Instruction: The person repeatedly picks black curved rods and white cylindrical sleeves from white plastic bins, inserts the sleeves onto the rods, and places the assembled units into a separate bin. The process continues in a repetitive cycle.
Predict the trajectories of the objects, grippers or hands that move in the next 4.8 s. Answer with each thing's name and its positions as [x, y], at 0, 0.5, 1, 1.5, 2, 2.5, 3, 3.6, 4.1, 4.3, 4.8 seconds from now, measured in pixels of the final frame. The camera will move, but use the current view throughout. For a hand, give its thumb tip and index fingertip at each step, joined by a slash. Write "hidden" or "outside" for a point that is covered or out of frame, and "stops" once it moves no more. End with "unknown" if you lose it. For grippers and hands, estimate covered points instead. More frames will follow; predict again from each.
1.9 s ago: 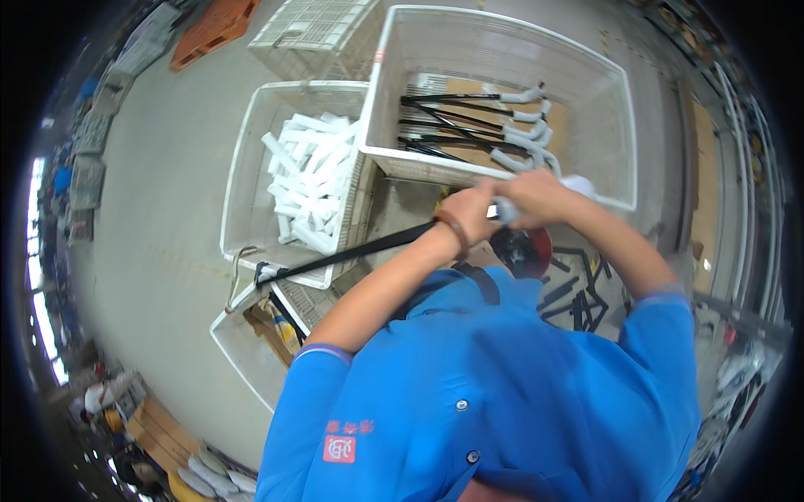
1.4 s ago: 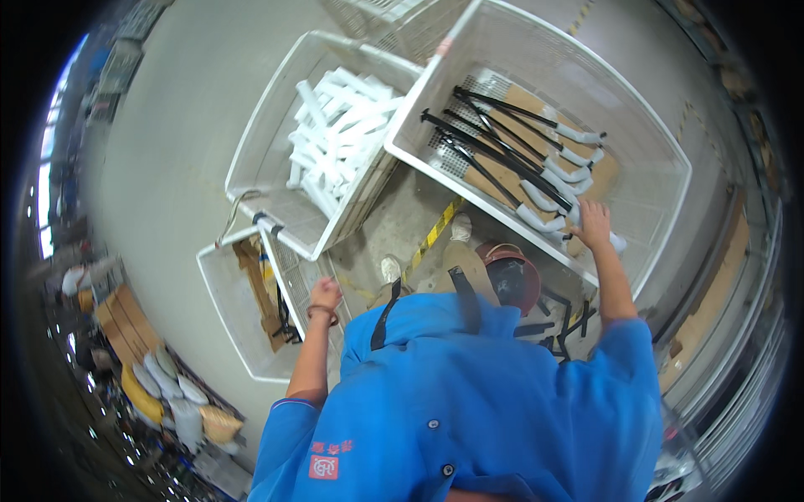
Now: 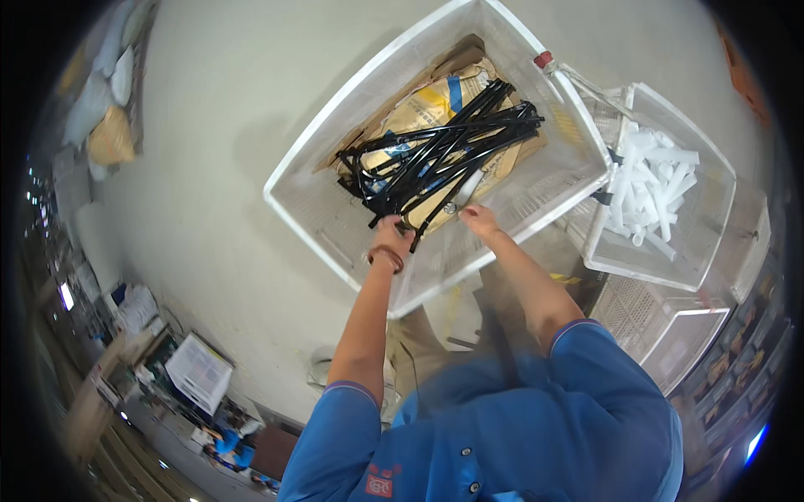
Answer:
bundle of black curved rods: [440, 153] [441, 157] [446, 155] [441, 159] [463, 175] [504, 269] [609, 364] [640, 237] [598, 200] [597, 207] [625, 246]
left hand: [412, 234]/[397, 221] [405, 151]/[393, 130] [418, 177]/[406, 169] [413, 194]/[414, 189] [449, 220]/[451, 203] [471, 367]/[462, 321] [561, 430]/[571, 400] [648, 267]/[643, 257] [581, 251]/[574, 239] [583, 258]/[583, 244] [608, 294]/[616, 267]
right hand: [460, 214]/[466, 216] [445, 185]/[455, 191] [425, 177]/[432, 179] [430, 186]/[430, 183] [455, 200]/[448, 197] [472, 334]/[459, 306] [580, 414]/[578, 390] [652, 249]/[637, 242] [609, 251]/[611, 242] [608, 256]/[604, 259] [671, 353]/[672, 347]

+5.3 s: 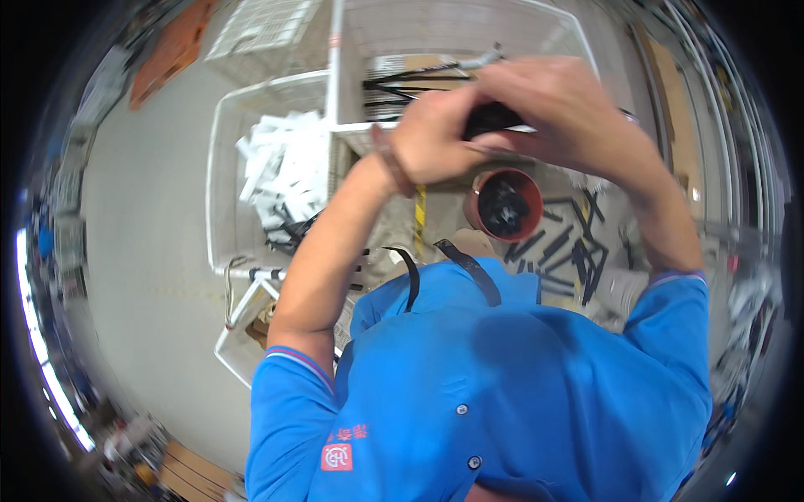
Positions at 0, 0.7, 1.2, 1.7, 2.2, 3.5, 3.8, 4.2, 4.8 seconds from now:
black curved rod: [487, 119] [413, 196] [420, 196] [495, 159] [540, 170] [564, 193] [582, 216] [588, 207] [534, 240]
black foam grip tube: hidden [484, 214] [501, 223] [568, 192] [622, 191] [619, 216] [642, 249] [628, 212] [618, 148]
left hand: [493, 144]/[493, 103] [391, 190]/[390, 188] [411, 197]/[405, 197] [487, 165]/[479, 162] [541, 176]/[535, 161] [574, 201]/[559, 188] [593, 230]/[578, 212] [617, 215]/[589, 199] [560, 280]/[549, 276]
right hand: [487, 141]/[486, 94] [475, 225]/[480, 217] [497, 222]/[500, 219] [562, 208]/[572, 192] [616, 195]/[623, 174] [611, 226]/[599, 195] [642, 251]/[611, 244] [591, 217]/[598, 200] [616, 164]/[613, 141]

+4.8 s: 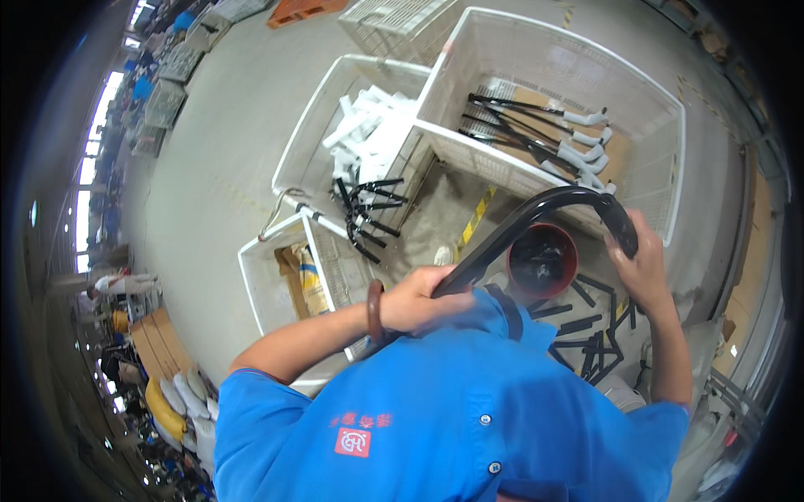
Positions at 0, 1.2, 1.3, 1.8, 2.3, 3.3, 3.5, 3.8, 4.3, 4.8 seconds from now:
black curved rod: [477, 264] [297, 241] [298, 247] [311, 234] [271, 204] [294, 182] [344, 166] [364, 160] [508, 92] hidden
black foam grip tube: [618, 223] [292, 209] [294, 222] [307, 225] [263, 175] [291, 134] [347, 158] hidden hidden hidden
white foam sleeve: hidden hidden hidden [386, 145] [385, 97] [323, 87] [359, 98] [399, 100] [600, 127] hidden
left hand: [478, 307]/[475, 301] [297, 242]/[309, 254] [296, 249]/[312, 257] [302, 231]/[323, 238] [265, 206]/[281, 208] [312, 182]/[309, 191] [362, 170]/[355, 175] [393, 162]/[393, 160] [506, 137]/[509, 104] [367, 289]/[367, 289]
right hand: [609, 238]/[617, 214] [392, 130]/[389, 127] [397, 144]/[393, 143] [388, 145]/[385, 141] [405, 68]/[405, 71] [357, 78]/[333, 53] [380, 82]/[360, 74] [395, 117]/[384, 112] [600, 137]/[597, 119] [440, 148]/[431, 139]

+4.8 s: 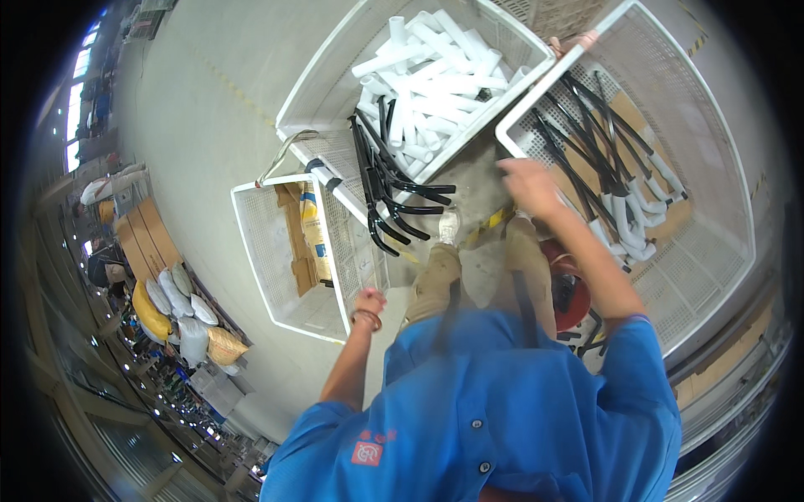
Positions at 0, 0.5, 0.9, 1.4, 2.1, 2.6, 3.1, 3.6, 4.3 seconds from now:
black curved rod: hidden [383, 152] [459, 408] [502, 294] [485, 258] [539, 298] [557, 414] [556, 426] [534, 440]
black foam grip tube: hidden hidden hidden hidden [548, 271] [565, 379] [589, 439] [583, 438] [541, 444]
left hand: [379, 290]/[379, 288] [373, 311]/[374, 309] [403, 358]/[409, 316] [499, 308]/[501, 290] [468, 275]/[455, 256] [533, 305]/[525, 298] [549, 420]/[548, 409] [547, 434]/[550, 419] [525, 456]/[537, 437]
right hand: [519, 185]/[513, 165] [405, 171]/[420, 163] outside [558, 337]/[576, 329] [542, 269]/[546, 265] [555, 383]/[567, 373] [585, 432]/[597, 438] [578, 432]/[591, 438] [533, 447]/[547, 438]

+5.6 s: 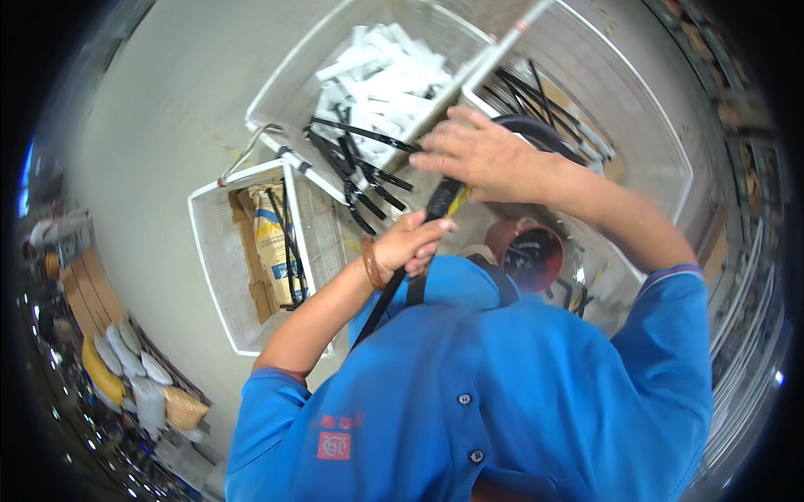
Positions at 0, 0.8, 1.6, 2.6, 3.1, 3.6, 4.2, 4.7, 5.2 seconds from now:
black curved rod: [433, 213] [331, 273] [290, 173] [414, 161] [479, 184] [468, 179] [457, 162] [580, 153] [533, 139]
black foam grip tube: [509, 125] [306, 247] [289, 96] [446, 54] [489, 165] [476, 170] hidden hidden hidden
white foam sleeve: hidden [401, 122] [475, 64] [592, 65] [571, 91] [549, 100] [595, 166] [637, 213] [583, 174]
left hand: [442, 225]/[446, 232] [347, 268]/[349, 272] [312, 178]/[311, 177] [447, 175]/[438, 180] [506, 195]/[493, 202] [493, 196]/[480, 200] [522, 181]/[522, 156] [451, 168]/[441, 154] [397, 172]/[401, 157]
right hand: [467, 185]/[434, 161] [405, 126]/[404, 126] [455, 56]/[447, 53] [594, 78]/[611, 34] [539, 94]/[533, 86] [589, 118]/[577, 65] [552, 190]/[547, 164] [618, 207]/[624, 196] [556, 163]/[557, 154]

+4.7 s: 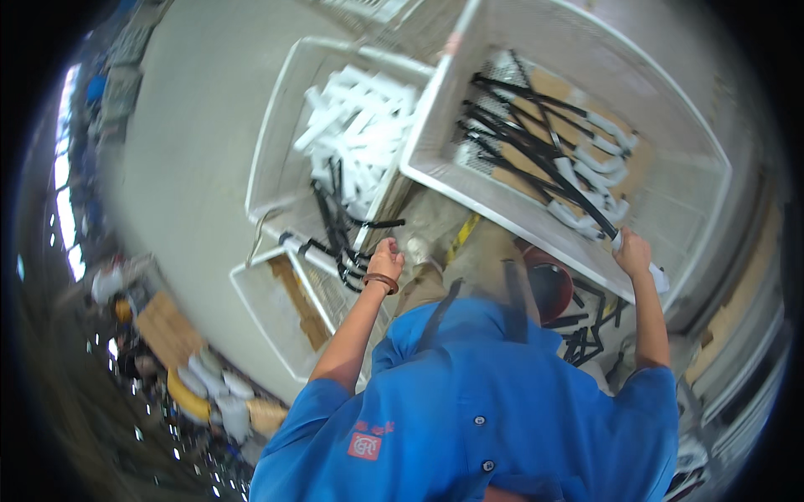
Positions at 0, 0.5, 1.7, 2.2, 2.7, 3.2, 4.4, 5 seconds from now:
black curved rod: [565, 186] [512, 173] hidden hidden hidden hidden hidden hidden
white foam sleeve: [638, 257] [574, 209] hidden hidden hidden hidden hidden hidden
black curved rod: hidden hidden hidden [476, 300] [446, 281] [509, 338] [515, 428] [532, 445]
black foam grip tube: hidden hidden hidden [525, 277] [542, 277] [574, 349] [547, 436] [611, 460]
left hand: [404, 256]/[394, 241] [372, 251]/[372, 235] unknown
right hand: [615, 250]/[623, 235] [541, 199]/[542, 187] [523, 334]/[521, 331] [519, 276]/[519, 276] [536, 273]/[540, 277] [567, 354]/[582, 349] [537, 449]/[541, 428] [584, 465]/[598, 461]

